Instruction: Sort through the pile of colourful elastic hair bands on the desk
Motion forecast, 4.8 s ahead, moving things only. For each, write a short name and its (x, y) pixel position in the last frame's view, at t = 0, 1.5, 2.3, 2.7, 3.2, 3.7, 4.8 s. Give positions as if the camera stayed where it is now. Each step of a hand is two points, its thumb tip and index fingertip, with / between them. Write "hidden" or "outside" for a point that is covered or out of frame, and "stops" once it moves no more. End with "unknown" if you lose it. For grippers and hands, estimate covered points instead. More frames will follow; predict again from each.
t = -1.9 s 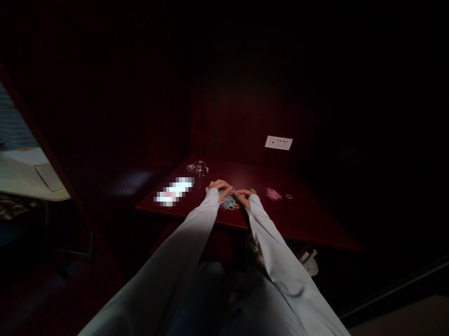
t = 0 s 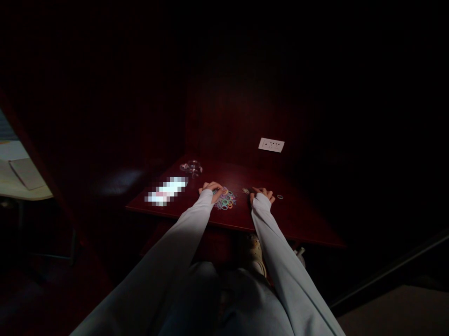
right hand: (253, 193)/(251, 189) (223, 199)/(223, 197) (223, 198)/(222, 198) (227, 193)/(226, 193) (228, 190)/(229, 193) (228, 189)/(229, 192) (232, 184)/(228, 191)

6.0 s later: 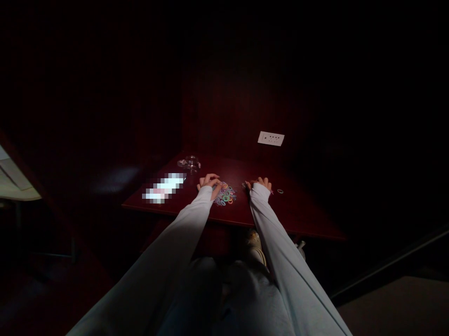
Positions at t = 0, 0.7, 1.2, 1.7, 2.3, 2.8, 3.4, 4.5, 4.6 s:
small yellow hair band: hidden hidden hidden hidden (229, 193) (227, 193) (251, 179) hidden hidden
right hand: (245, 179)/(247, 186) (228, 190)/(227, 188) (224, 196)/(224, 194) (225, 196)/(225, 194) (224, 195)/(224, 196) (222, 195)/(224, 197) (251, 173)/(248, 179) (244, 183)/(245, 185) (244, 183)/(245, 186)

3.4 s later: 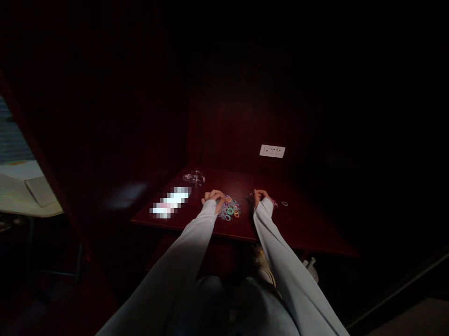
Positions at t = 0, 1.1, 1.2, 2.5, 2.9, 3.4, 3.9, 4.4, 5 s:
left hand: (223, 199)/(225, 202) (222, 197)/(225, 200) (221, 198)/(225, 200) (222, 197)/(225, 200) (222, 197)/(225, 200) (221, 197)/(225, 200) (217, 192)/(222, 196) (206, 187)/(218, 193) (210, 186)/(221, 198)
right hand: (254, 187)/(251, 193) (248, 196)/(248, 198) (248, 197)/(248, 199) (248, 197)/(248, 199) (248, 197)/(248, 200) (248, 197)/(248, 200) (241, 195)/(234, 200) (239, 196)/(228, 201) (235, 196)/(227, 207)

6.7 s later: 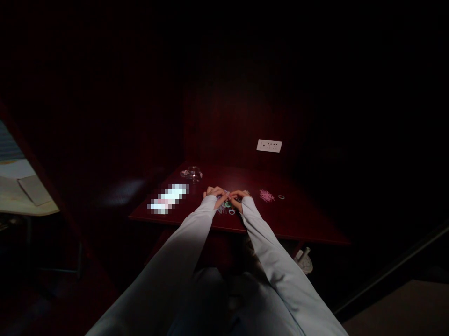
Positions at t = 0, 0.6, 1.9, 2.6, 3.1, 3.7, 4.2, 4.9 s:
small yellow hair band: (228, 196) (227, 197) (246, 192) hidden hidden hidden hidden hidden
left hand: (226, 194)/(226, 201) (225, 195)/(226, 199) (219, 187)/(223, 194) (216, 185)/(222, 193) (214, 184)/(221, 193) (215, 184)/(222, 194) (217, 185)/(222, 195) (226, 196)/(225, 200)
right hand: (229, 197)/(228, 196) (227, 199)/(225, 189) (247, 189)/(248, 195) (235, 191)/(235, 201) (222, 201)/(220, 210) (219, 208)/(222, 207) (222, 201)/(224, 204) (227, 198)/(227, 199)

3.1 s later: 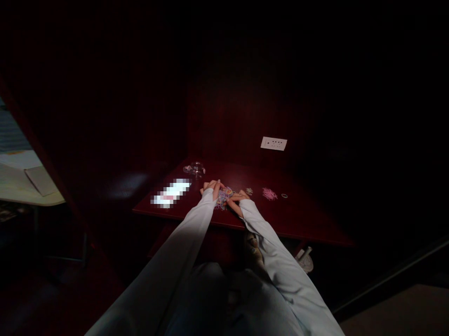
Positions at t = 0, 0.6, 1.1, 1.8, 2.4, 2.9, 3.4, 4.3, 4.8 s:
left hand: (218, 181)/(224, 190) (219, 180)/(225, 191) (220, 182)/(225, 191) (229, 192)/(228, 196) stops
right hand: (225, 198)/(223, 206) (222, 204)/(224, 204) (225, 198)/(227, 200) (230, 195)/(230, 196) (233, 192)/(231, 190) (232, 193)/(230, 188) (232, 193)/(229, 188) (231, 191)/(230, 197) (232, 192)/(232, 199)

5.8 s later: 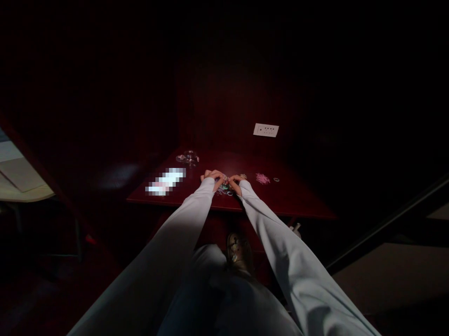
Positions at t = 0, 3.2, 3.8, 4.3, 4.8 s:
small pale hair band: (228, 179) (230, 180) (245, 174) (243, 174) hidden
right hand: (225, 175)/(227, 184) (228, 177)/(230, 185) (247, 173)/(247, 177) (246, 173)/(245, 176) (233, 173)/(229, 177)

